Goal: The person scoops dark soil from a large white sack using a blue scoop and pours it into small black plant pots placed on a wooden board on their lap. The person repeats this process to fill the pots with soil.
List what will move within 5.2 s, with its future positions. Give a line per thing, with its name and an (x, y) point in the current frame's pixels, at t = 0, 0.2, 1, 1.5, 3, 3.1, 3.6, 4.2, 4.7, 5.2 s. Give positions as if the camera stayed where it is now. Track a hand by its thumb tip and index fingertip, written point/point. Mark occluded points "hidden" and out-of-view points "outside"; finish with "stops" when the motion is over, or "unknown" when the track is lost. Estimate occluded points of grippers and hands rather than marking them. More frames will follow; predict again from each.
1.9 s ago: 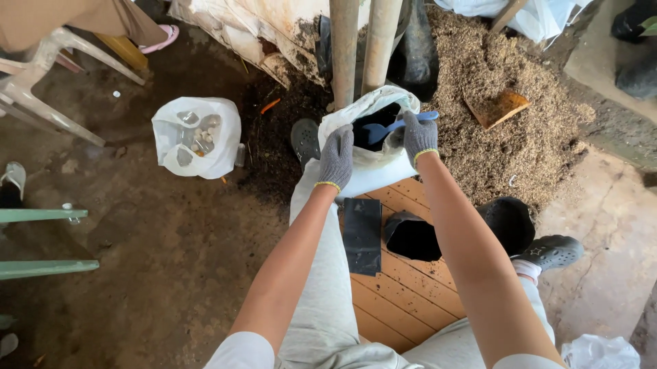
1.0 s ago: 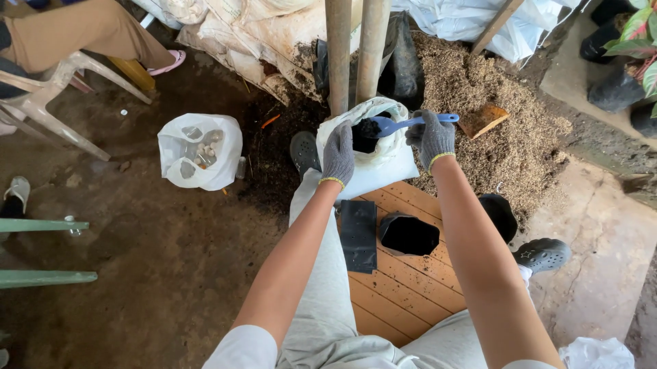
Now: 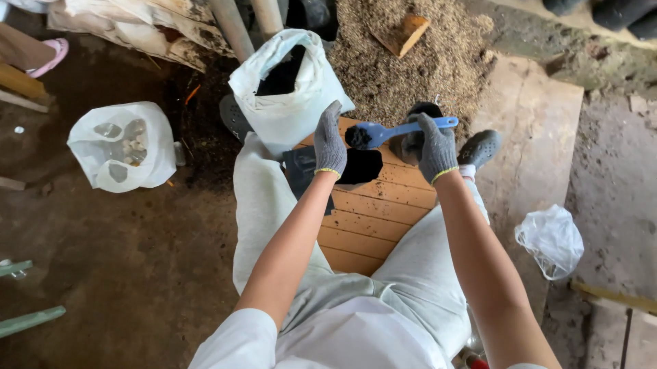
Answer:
blue plastic scoop: (395, 131) (389, 160) (366, 169) (377, 163) (381, 163) (384, 158) (366, 155) (368, 161) (379, 166) (381, 171)
left hand: (327, 113)/(338, 101) (326, 127)/(336, 117) (317, 139)/(327, 131) (327, 138)/(330, 130) (339, 143)/(336, 134) (336, 141)/(336, 134) (325, 138)/(329, 133) (337, 153)/(335, 153) (328, 140)/(331, 134) (327, 141)/(332, 132)
right hand: (418, 112)/(415, 115) (398, 146)/(398, 150) (376, 158)/(370, 159) (382, 153)/(381, 153) (394, 150)/(388, 154) (388, 147)/(384, 156) (368, 144)/(369, 145) (374, 152)/(371, 157) (381, 166)/(377, 163) (376, 173)/(373, 167)

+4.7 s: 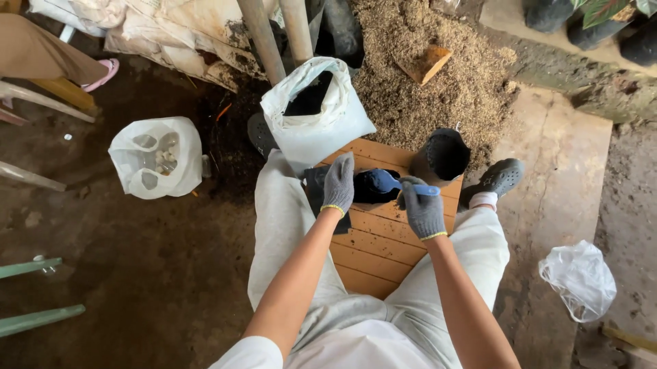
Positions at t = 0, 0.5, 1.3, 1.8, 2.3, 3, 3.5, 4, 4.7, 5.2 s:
blue plastic scoop: (397, 184) (399, 189) (398, 199) (407, 188) (446, 159) (457, 167) (459, 169) (456, 175) stops
left hand: (349, 157)/(351, 152) (348, 157)/(353, 150) (346, 177)/(347, 158) (358, 168)/(353, 152) (381, 148)/(378, 132) (404, 149)/(400, 137) (402, 157)/(400, 145) (405, 176)/(401, 161) (384, 207)/(373, 187) (383, 223)/(366, 191)
right hand: (399, 185)/(395, 182) (394, 191)/(392, 185) (406, 192)/(404, 189) (427, 187)/(427, 188) (469, 164)/(469, 162) (466, 176)/(462, 181) (453, 183)/(456, 182) (429, 193)/(431, 189) (397, 218)/(405, 202) (395, 225)/(412, 203)

